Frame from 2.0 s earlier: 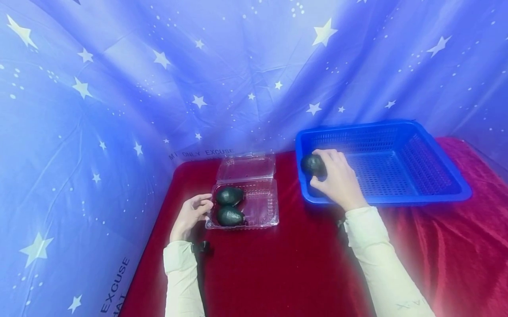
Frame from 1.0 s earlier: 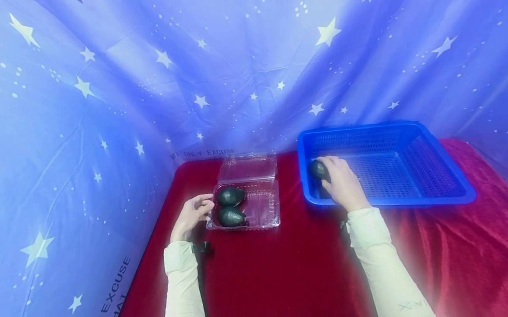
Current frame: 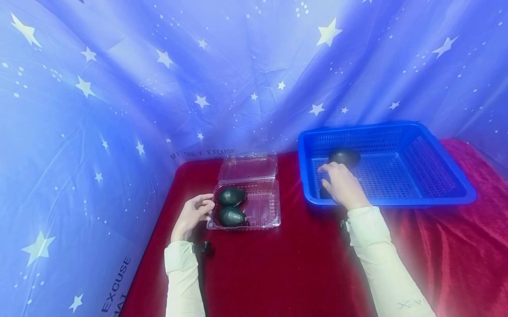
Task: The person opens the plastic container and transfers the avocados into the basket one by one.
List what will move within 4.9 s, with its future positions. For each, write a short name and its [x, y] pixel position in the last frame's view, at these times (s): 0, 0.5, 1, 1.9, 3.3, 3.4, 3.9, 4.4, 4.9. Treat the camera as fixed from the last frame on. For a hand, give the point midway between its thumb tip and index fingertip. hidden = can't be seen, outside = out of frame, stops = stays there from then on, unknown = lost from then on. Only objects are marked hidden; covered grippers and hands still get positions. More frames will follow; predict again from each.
right hand: [328, 175] [317, 170] [294, 175] [260, 192] [239, 216] [239, 216] [236, 215] stops

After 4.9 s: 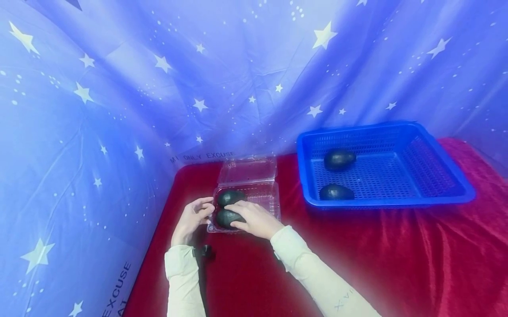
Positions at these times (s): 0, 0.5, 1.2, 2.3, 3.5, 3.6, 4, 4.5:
dark green avocado: [229, 218] [234, 208] [250, 191] [288, 170] [318, 164] [320, 165] [323, 170] [325, 175]
right hand: [234, 218] [239, 210] [255, 192] [294, 171] [325, 164] [326, 164] [330, 169] [329, 172]

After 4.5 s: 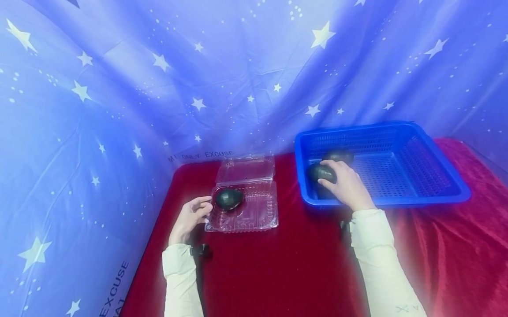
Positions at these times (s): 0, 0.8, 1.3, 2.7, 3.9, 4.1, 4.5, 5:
right hand: [327, 171] [330, 174] [322, 170] [263, 186] [237, 198] [235, 201] [234, 206] [233, 210]

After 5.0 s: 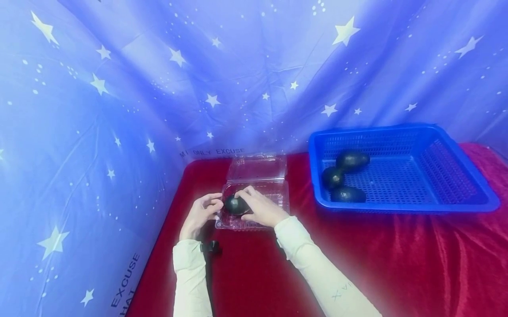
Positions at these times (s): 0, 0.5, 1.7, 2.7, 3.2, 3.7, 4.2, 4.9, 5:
dark green avocado: [237, 205] [235, 213] [253, 196] [282, 183] [301, 177] [321, 171] [341, 169] [358, 172] [359, 172]
right hand: [244, 209] [241, 215] [259, 197] [288, 184] [308, 177] [328, 172] [348, 169] [364, 172] [365, 172]

